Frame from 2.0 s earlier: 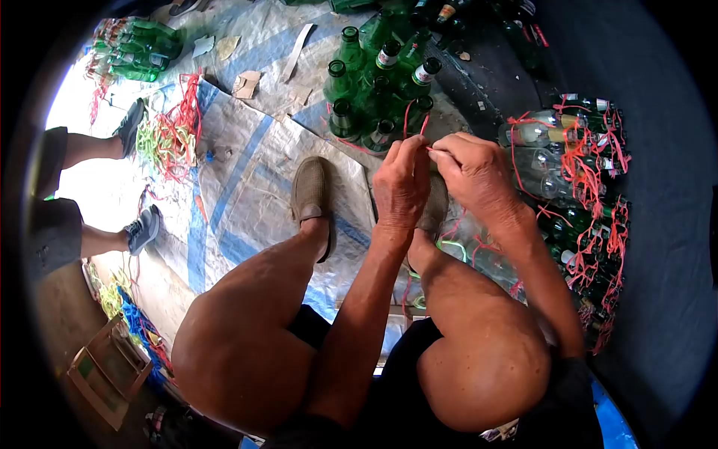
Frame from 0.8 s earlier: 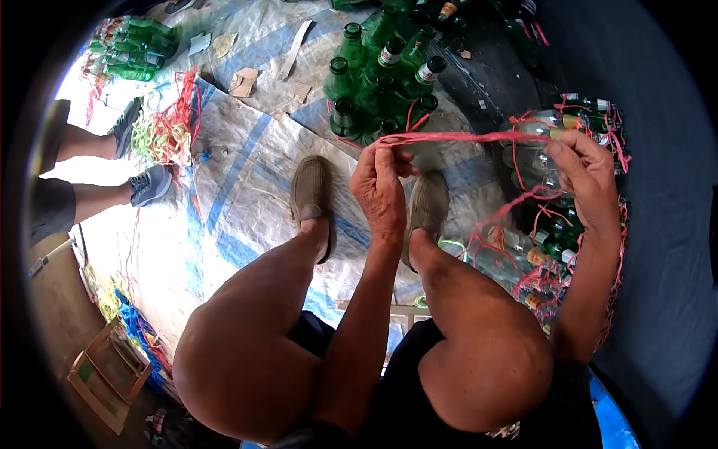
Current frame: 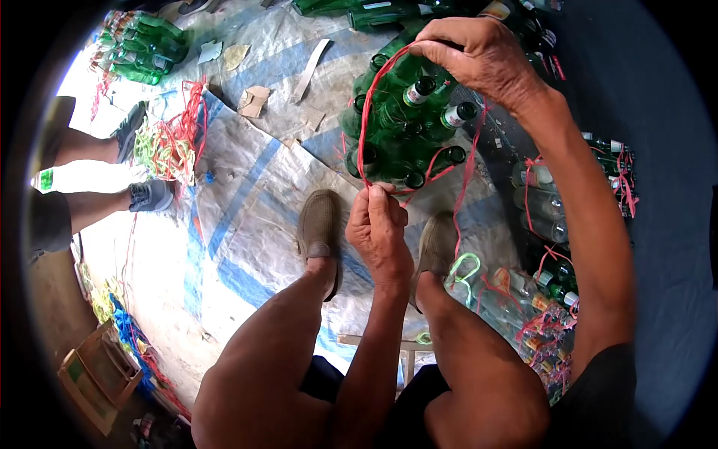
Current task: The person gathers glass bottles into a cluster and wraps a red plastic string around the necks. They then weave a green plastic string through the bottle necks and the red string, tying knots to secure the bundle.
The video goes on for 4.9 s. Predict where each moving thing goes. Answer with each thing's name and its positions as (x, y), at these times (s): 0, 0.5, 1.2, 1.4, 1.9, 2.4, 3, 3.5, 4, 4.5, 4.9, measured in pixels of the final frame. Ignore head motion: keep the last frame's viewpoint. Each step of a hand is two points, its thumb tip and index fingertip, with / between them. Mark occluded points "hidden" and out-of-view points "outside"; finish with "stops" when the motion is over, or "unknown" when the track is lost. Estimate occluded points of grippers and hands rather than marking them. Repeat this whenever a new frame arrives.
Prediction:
red plastic string: (372, 88) (354, 112) (352, 111) (352, 103) (354, 94) (355, 93) (354, 102) (355, 117) (380, 179) (437, 175) (439, 174)
left hand: (375, 188)/(393, 191) (365, 180)/(384, 184) (363, 172)/(379, 178) (363, 172)/(379, 176) (365, 170)/(380, 176) (365, 167)/(382, 172) (366, 165)/(384, 172) (364, 171)/(383, 178) (440, 197)/(428, 171) (455, 163)/(445, 140) (454, 161)/(445, 141)
right hand: (416, 50)/(419, 45) (363, 49)/(386, 42) (359, 57)/(375, 45) (381, 43)/(387, 37) (430, 36)/(437, 38) (429, 43)/(428, 47) (451, 57)/(448, 63) (480, 100)/(474, 105) (486, 152)/(483, 156) (476, 168)/(473, 159) (472, 175)/(472, 179)

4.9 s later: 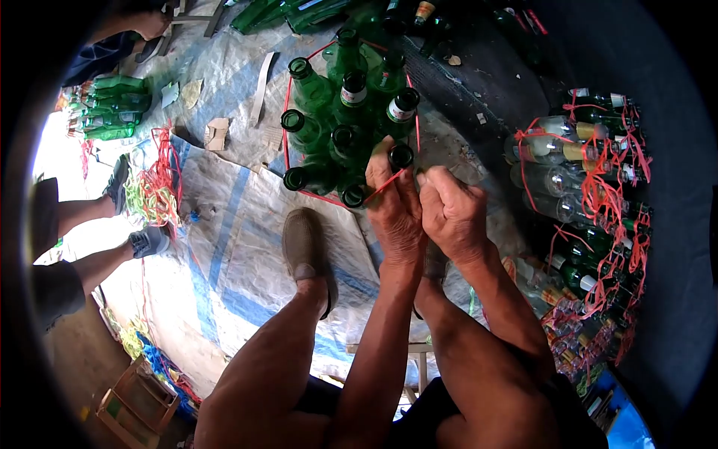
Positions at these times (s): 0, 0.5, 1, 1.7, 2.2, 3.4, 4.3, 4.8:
red plastic string: (388, 183) (385, 183) (386, 183) (384, 186) (326, 197) (375, 189) (381, 187) (385, 183)
green plastic string: (473, 301) (473, 301) (473, 301) (473, 301) (473, 301) (392, 232) (419, 214) (428, 171)
left hand: (404, 163)/(388, 141) (401, 168)/(393, 147) (403, 169)/(392, 142) (402, 171)/(385, 144) (410, 178)/(388, 147) (399, 170)/(384, 143) stops
right hand: (429, 175)/(429, 181) (422, 187)/(433, 197) (426, 194)/(421, 180) (419, 201)/(415, 199) (398, 195)/(400, 194) (374, 148)/(387, 133) (410, 141)/(431, 141) (425, 185)/(426, 184)

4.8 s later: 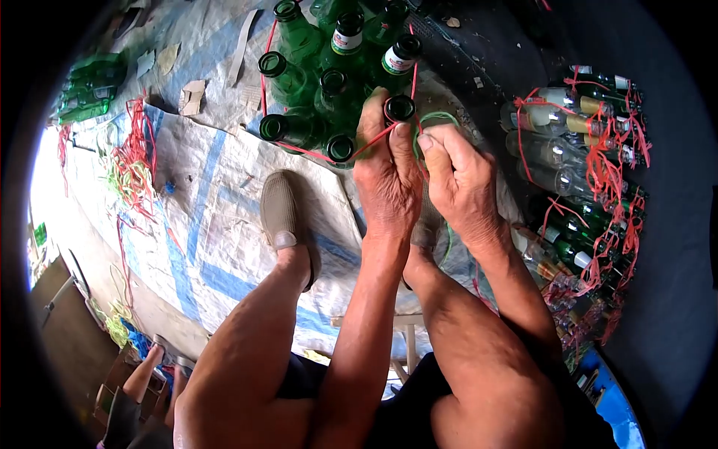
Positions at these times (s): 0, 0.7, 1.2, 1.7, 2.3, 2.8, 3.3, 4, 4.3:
red plastic string: (379, 137) (377, 138) (376, 139) (379, 137) (380, 136) (311, 153) (313, 153) (315, 154) (355, 132)
green plastic string: (435, 119) (450, 124) (448, 175) (472, 227) (401, 210) stops
left hand: (399, 123)/(378, 95) (413, 156)/(408, 142) (396, 152)/(404, 155) (389, 142)/(396, 149) (376, 159)/(376, 159) (365, 159)/(362, 157) (362, 162)/(361, 170) (359, 154)/(373, 163) (361, 151)/(379, 158)
right hand: (426, 140)/(428, 139) (415, 192)/(422, 183) (436, 224)/(436, 222) (464, 285)/(467, 282) (487, 225)/(475, 210) (370, 134)/(369, 132) (372, 131)/(373, 131) (365, 123)/(362, 109) (350, 109)/(353, 93)

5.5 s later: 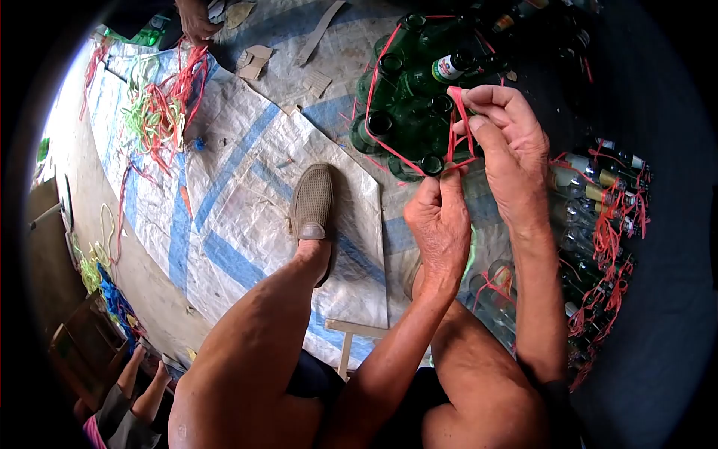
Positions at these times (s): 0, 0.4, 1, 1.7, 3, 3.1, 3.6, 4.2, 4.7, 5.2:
red plastic string: (454, 129) (452, 127) (440, 119) (422, 116) (444, 137) (444, 138) (446, 138) (454, 143) (455, 142) (448, 139)
green plastic string: (471, 247) (471, 247) (471, 247) (471, 247) (471, 247) (471, 247) (471, 247) (496, 281) (483, 282) (472, 271)
left hand: (450, 171)/(464, 175) (450, 169)/(462, 187) (454, 166)/(463, 174) (450, 164)/(456, 181) (430, 183)/(439, 182) (429, 184)/(438, 182) (434, 187)/(437, 185) (443, 186)/(431, 197) (438, 151)/(426, 155) (419, 143)/(409, 142)
right hand: (479, 117)/(468, 94) (468, 123)/(453, 83) (455, 119)/(438, 74) (444, 115)/(428, 83) (466, 149)/(437, 86) (465, 158)/(438, 88) (456, 160)/(440, 92) (456, 166)/(442, 94) (449, 161)/(437, 93) (444, 159)/(437, 94)

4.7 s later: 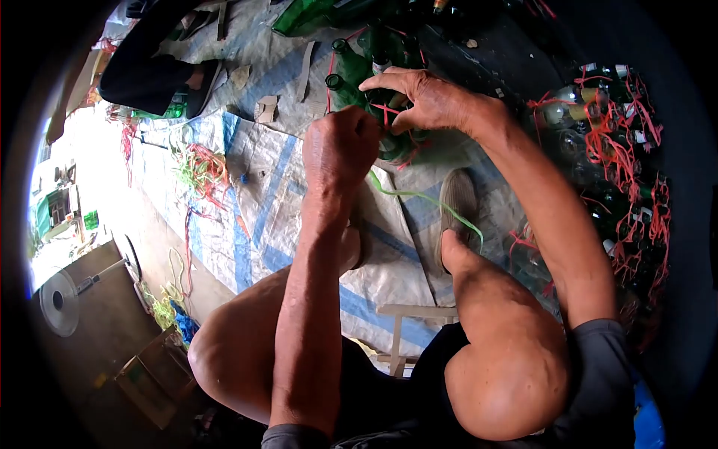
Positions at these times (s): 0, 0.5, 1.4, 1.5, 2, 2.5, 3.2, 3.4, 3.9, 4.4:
green plastic string: (432, 200) (430, 198) (427, 205) (428, 206) (433, 203) (434, 205) (426, 205) (423, 206) (416, 200) (408, 198)
left hand: (368, 120)/(366, 127) (361, 122)/(360, 124) (363, 131)/(363, 132) (363, 133)/(364, 133) (369, 143)/(372, 136) (367, 146)/(366, 142) (366, 155)/(367, 154) (367, 157)/(368, 156) (366, 147)/(367, 144) (362, 140)/(364, 137)

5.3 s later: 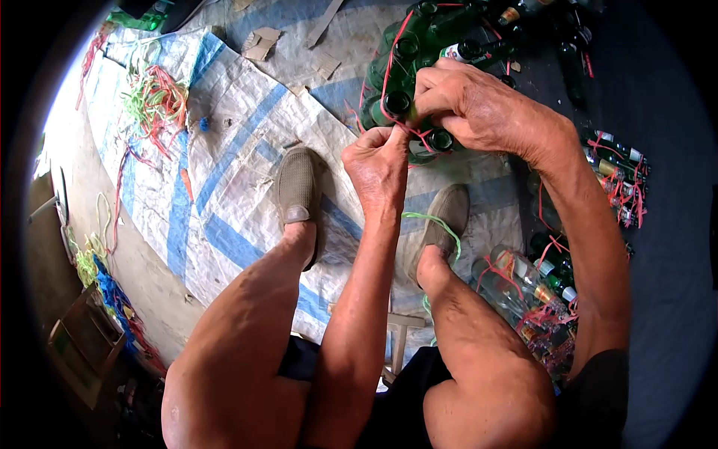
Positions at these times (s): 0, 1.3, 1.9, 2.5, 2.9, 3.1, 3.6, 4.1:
red plastic string: (415, 132) (434, 124) (443, 118) (447, 108) (448, 103) (450, 98) (446, 94) (447, 89)
green plastic string: (438, 221) (436, 213) (439, 212) (443, 211) (437, 217) (441, 213) (463, 212) (470, 202)
left hand: (406, 118)/(406, 139) (415, 124)/(418, 143) (419, 127)/(424, 141) (419, 130)/(426, 138) (420, 127)/(430, 137) (433, 118)/(431, 138) (430, 111)/(430, 115) (429, 108)/(435, 130)
right hand: (443, 117)/(421, 117) (469, 100)/(478, 92) (484, 91)/(487, 85) (482, 80)/(484, 79) (475, 79)/(475, 84) (472, 76)/(471, 79) (471, 71)/(469, 77) (472, 70)/(468, 73)

